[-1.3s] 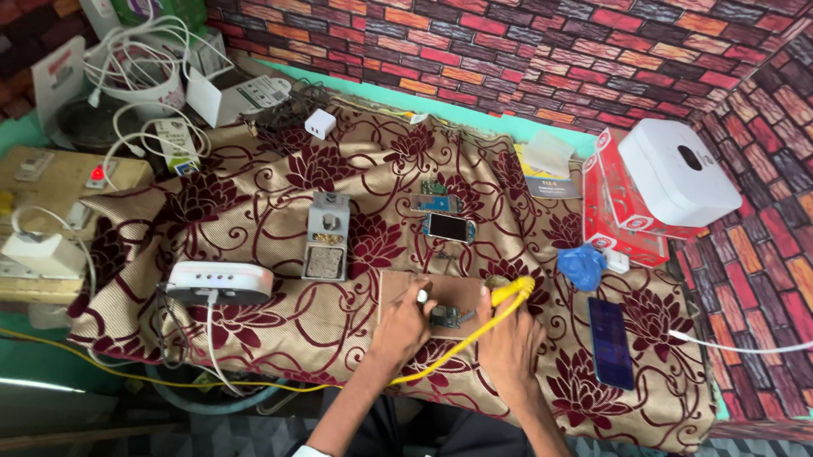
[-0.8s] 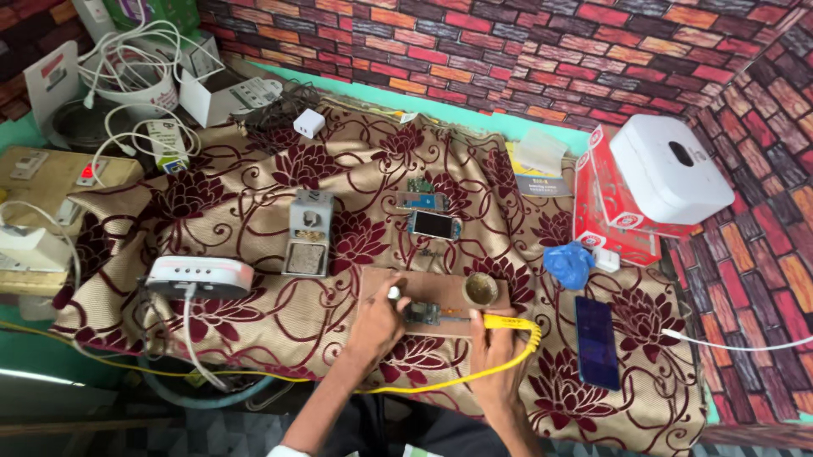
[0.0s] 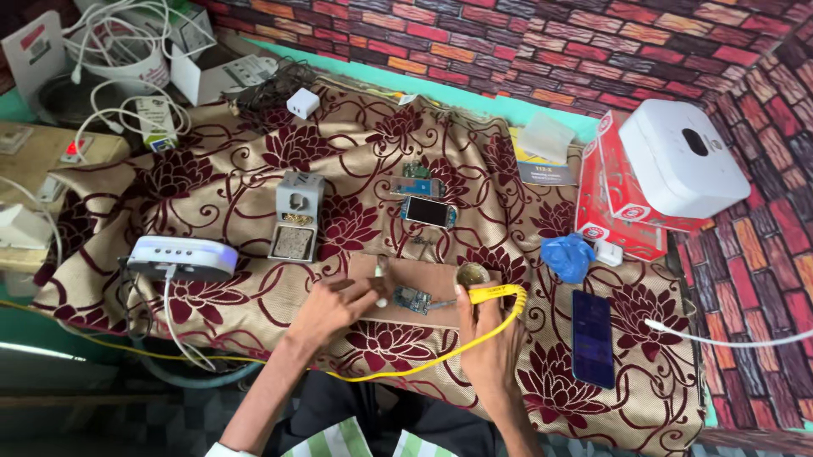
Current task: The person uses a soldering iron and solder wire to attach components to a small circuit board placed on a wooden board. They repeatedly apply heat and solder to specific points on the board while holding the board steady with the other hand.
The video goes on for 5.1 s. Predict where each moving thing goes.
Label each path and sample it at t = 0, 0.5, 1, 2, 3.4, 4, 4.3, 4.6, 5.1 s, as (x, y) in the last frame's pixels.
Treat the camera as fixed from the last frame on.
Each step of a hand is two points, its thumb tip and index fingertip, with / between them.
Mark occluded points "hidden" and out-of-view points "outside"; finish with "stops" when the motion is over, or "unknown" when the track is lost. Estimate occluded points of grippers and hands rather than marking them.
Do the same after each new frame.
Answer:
yellow soldering iron: (478, 294) (459, 283) (455, 263) (446, 262) (451, 262) (445, 265) (454, 266) (450, 268) (461, 276)
white-handled pointed tool: (380, 286) (365, 264) stops
left hand: (358, 306)/(375, 291) (445, 297)/(457, 263) (458, 281)/(461, 262) (441, 275)/(445, 256) (444, 279)/(452, 258) (443, 278)/(448, 263) (446, 283)/(446, 272) (441, 278)/(445, 261) (464, 297)/(464, 276)
right hand: (460, 292)/(471, 290) (450, 305)/(470, 289) (537, 319)/(566, 293) (596, 333)/(606, 302) (651, 434)/(612, 374) (679, 442)/(640, 378) (591, 447)/(637, 390) (416, 423)/(435, 394) (456, 301)/(473, 290)

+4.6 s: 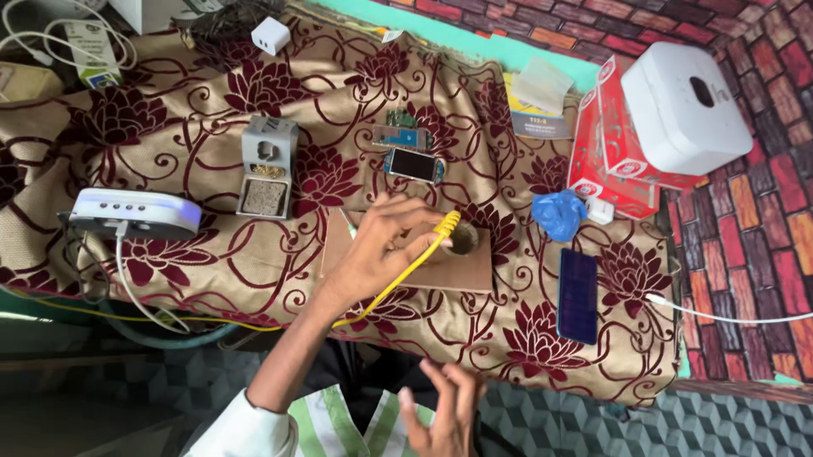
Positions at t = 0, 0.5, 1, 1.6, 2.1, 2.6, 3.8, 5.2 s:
yellow soldering iron: (443, 228) (455, 238) (477, 265) (511, 283) (501, 266) (535, 281) (491, 287) (496, 292)
white-handled pointed tool: (351, 227) (351, 227) (351, 227) (351, 227) (351, 227) (350, 255) (348, 234) (366, 230)
left hand: (433, 240)/(437, 221) (459, 262)/(459, 238) (430, 300)/(440, 253) (357, 281)/(362, 237) (357, 282)/(363, 266) (361, 293)/(374, 277) (349, 238)/(352, 232) (374, 236)/(375, 223)
right hand: (403, 387)/(423, 358) (448, 264)/(468, 253) (481, 265)/(490, 260) (538, 303)/(535, 288) (515, 273)/(520, 267) (566, 303)/(560, 285) (536, 297)/(509, 284) (538, 302)/(511, 290)

